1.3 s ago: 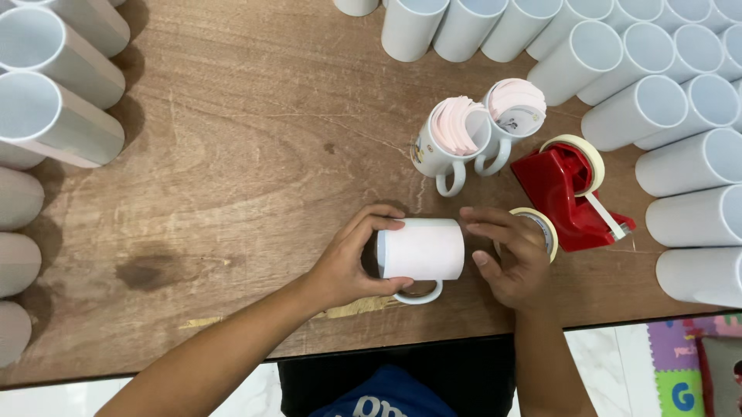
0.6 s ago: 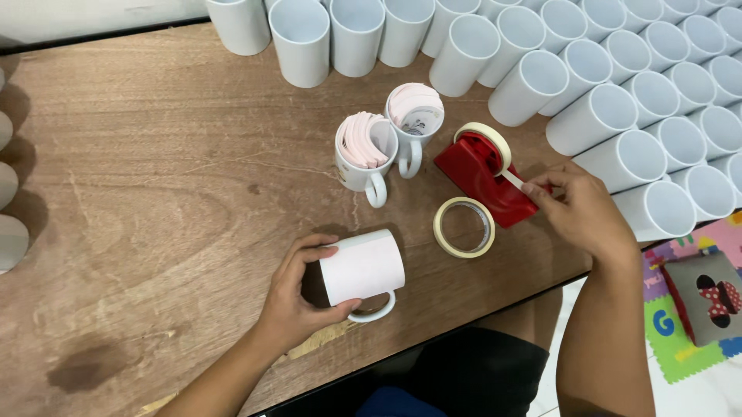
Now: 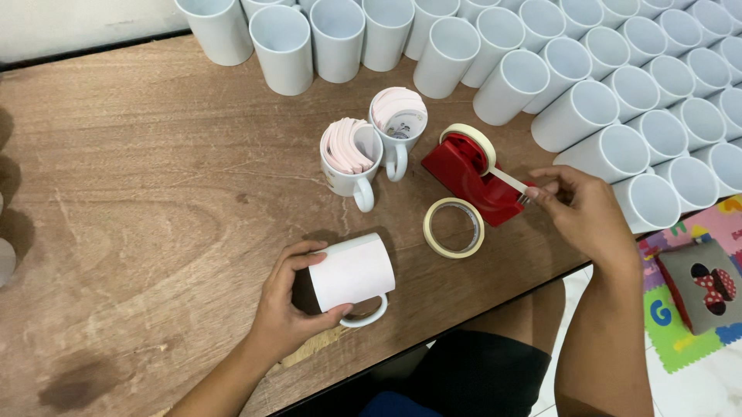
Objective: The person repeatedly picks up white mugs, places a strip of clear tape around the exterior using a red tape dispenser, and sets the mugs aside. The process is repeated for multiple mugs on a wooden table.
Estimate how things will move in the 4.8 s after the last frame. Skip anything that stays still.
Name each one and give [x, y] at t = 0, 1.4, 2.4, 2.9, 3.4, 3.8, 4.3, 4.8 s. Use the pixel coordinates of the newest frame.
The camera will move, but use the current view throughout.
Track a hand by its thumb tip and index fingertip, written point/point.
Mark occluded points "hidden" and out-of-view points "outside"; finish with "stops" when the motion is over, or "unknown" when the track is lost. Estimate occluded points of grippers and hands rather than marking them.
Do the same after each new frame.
right hand: [532, 191]/[527, 176] [470, 214]/[474, 211] [356, 231]/[359, 228] [338, 248]/[341, 248] [336, 252]/[338, 237] [341, 249]/[352, 237] [339, 253]/[352, 237] [414, 267]/[412, 226]

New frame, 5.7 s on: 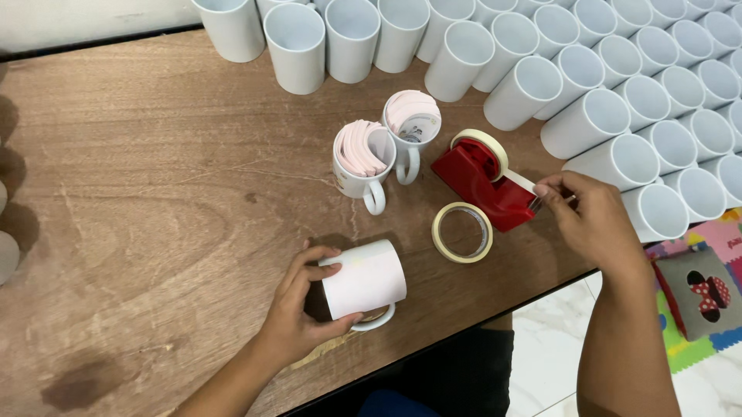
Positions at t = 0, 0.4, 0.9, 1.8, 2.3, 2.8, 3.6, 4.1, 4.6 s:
right hand: [540, 188]/[538, 199] [546, 201]/[559, 191] [550, 217]/[566, 212] [420, 312]/[420, 315] [374, 311]/[407, 310] [370, 308]/[409, 311] [379, 298]/[410, 303] [374, 301]/[410, 330] [369, 307]/[407, 329]

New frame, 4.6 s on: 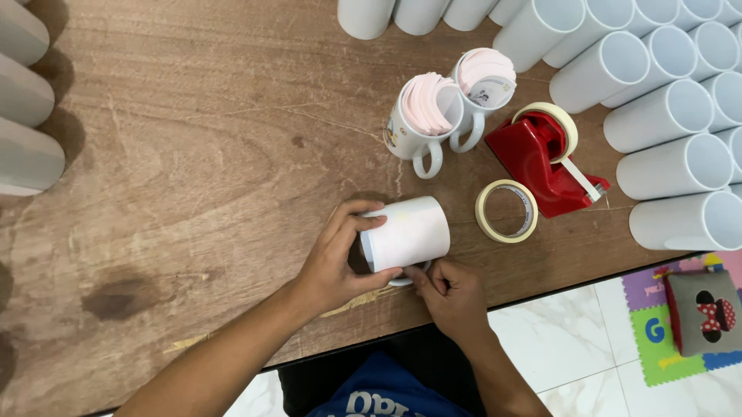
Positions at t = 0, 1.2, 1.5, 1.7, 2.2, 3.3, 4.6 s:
white mug wrapped in pale pink paper: [405, 234] [406, 232] [406, 232] [405, 232] [404, 231] [400, 235] [184, 285]
left hand: [400, 271]/[381, 224] [400, 268]/[382, 222] [399, 268]/[382, 222] [399, 268]/[382, 222] [399, 270]/[381, 219] [391, 258]/[360, 203] [160, 326]/[101, 325]
right hand: [410, 270]/[447, 297] [413, 264]/[440, 299] [416, 265]/[439, 300] [410, 264]/[439, 297] [418, 270]/[445, 292] [397, 290]/[396, 286] [205, 324]/[215, 299]

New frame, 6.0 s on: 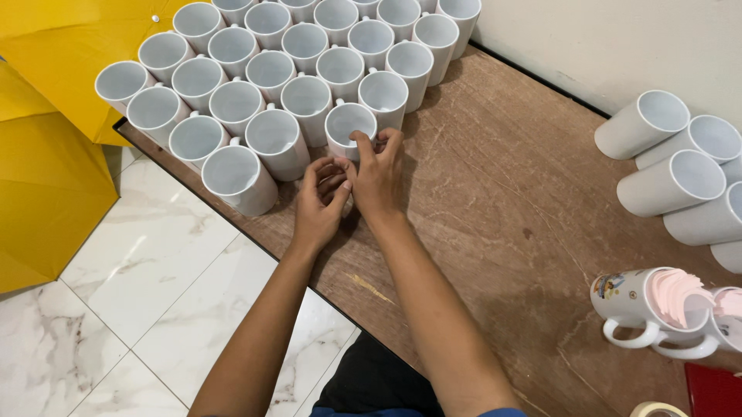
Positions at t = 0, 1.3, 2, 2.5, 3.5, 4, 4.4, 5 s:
white mug: [641, 124] [641, 124] [641, 124] [655, 117] [582, 343] [559, 399] [595, 406] [584, 379]
left hand: [349, 183]/[331, 156] [606, 282]/[624, 272] [649, 153]/[659, 112] [630, 139]/[653, 111] [576, 312]/[566, 300] [553, 400]/[553, 385] outside [577, 398]/[589, 374]
right hand: [338, 161]/[354, 138] [595, 280]/[627, 253] [652, 170]/[683, 121] [635, 147]/[640, 133] outside/[659, 324] outside/[611, 384] outside/[627, 401] [713, 416]/[719, 394]

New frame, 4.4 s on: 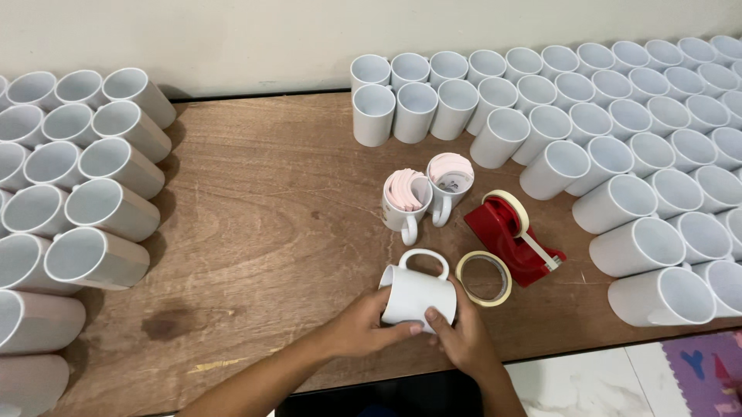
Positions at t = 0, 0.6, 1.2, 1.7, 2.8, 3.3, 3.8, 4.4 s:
white mug: [417, 298] [407, 286] [408, 285] [408, 286] [405, 287] [408, 290] [402, 297] [400, 301]
pale pink paper sheet: hidden hidden hidden [415, 188] [421, 287] [405, 286] [396, 296] [394, 296]
left hand: [420, 328]/[419, 307] [397, 306]/[401, 280] [398, 306]/[403, 282] [399, 306]/[403, 283] [393, 299]/[400, 289] [395, 305]/[400, 288] [385, 312]/[396, 284] [383, 321]/[371, 267]
right hand: [428, 306]/[436, 275] [447, 252]/[449, 234] [422, 203]/[410, 185] [418, 203]/[421, 186] [413, 268]/[417, 241] [398, 280]/[404, 260] [398, 320]/[396, 283] [400, 319]/[401, 281]

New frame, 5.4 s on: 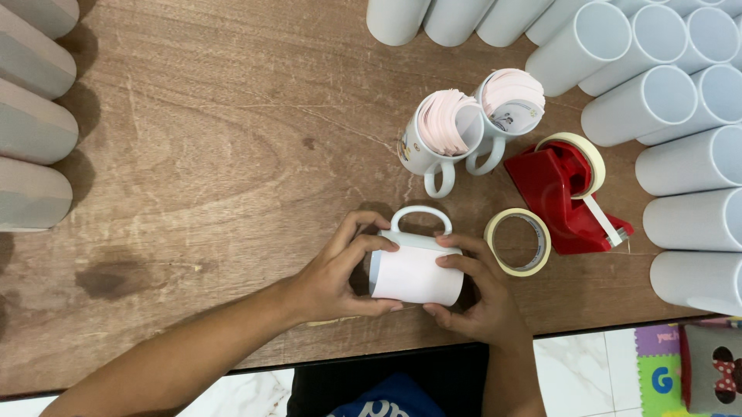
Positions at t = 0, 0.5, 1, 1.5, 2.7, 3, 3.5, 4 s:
right hand: [426, 305]/[442, 261] [426, 305]/[441, 261] [426, 306]/[442, 263] [447, 326]/[446, 258] [636, 227]/[621, 232] [632, 244]/[656, 243] [620, 256]/[631, 248] [517, 276]/[519, 270]

